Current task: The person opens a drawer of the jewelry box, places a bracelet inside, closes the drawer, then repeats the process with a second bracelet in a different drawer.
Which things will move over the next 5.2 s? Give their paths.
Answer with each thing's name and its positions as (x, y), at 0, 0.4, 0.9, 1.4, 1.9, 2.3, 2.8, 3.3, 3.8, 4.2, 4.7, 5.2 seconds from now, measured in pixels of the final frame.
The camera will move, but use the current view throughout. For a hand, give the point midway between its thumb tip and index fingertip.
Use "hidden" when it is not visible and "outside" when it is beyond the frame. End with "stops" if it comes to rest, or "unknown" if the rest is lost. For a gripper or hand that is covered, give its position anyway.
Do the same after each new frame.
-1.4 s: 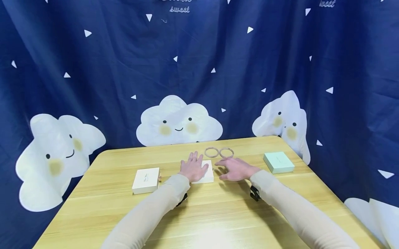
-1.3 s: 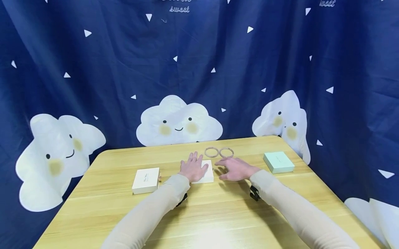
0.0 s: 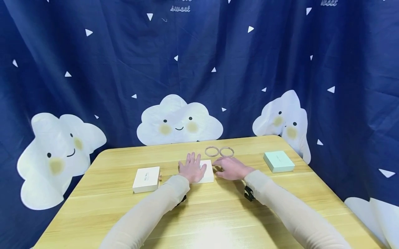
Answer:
right hand: (212, 170) (212, 171) (210, 173) (209, 172) (209, 172) (210, 172) (212, 172) (212, 172) (213, 171) (215, 171) (218, 172) (222, 171)

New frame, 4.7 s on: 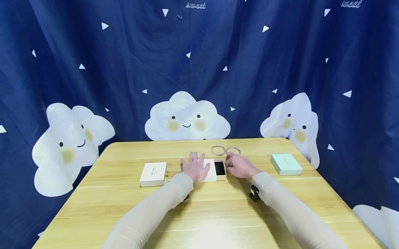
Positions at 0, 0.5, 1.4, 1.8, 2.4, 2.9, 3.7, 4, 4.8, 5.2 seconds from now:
right hand: (226, 171) (229, 170) (231, 171) (233, 166) (228, 156) (221, 153) (214, 151) stops

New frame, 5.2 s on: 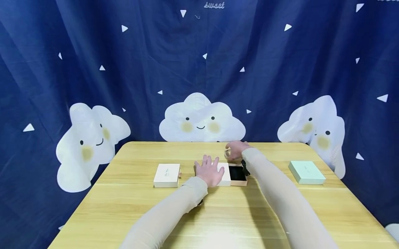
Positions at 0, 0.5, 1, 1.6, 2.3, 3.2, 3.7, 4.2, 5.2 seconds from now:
silver bangle bracelet: (231, 154) (231, 154) (234, 154) (234, 157) (236, 165) (237, 171) stops
right hand: (227, 154) (229, 153) (231, 154) (231, 158) (233, 164) (233, 170) (232, 172) (229, 172) (235, 172)

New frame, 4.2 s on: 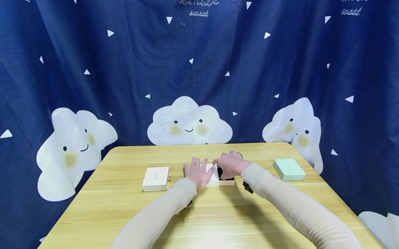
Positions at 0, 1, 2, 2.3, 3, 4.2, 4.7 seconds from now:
right hand: (217, 172) (222, 172) (229, 174) (229, 174) (227, 173) (223, 173) (221, 173)

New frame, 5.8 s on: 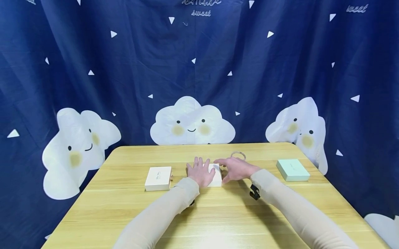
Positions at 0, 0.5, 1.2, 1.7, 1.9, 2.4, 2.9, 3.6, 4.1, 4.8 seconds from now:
white jewelry box with sliding drawer: (211, 175) (211, 175) (210, 175) (210, 175) (210, 175) (210, 175) (210, 176) (210, 175) (204, 175) (193, 175)
left hand: (210, 164) (211, 164) (211, 164) (211, 163) (210, 163) (211, 165) (208, 172) (205, 173) (200, 172) (189, 173)
right hand: (217, 174) (217, 170) (217, 171) (218, 171) (218, 170) (217, 172) (214, 173) (213, 172) (208, 172) (197, 173)

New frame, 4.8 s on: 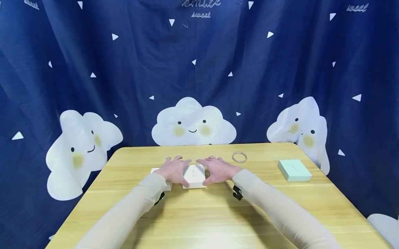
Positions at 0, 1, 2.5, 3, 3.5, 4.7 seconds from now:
white jewelry box with sliding drawer: (194, 176) (187, 178) stops
right hand: (198, 173) (191, 176) (194, 175) (200, 175) (213, 175) (257, 167)

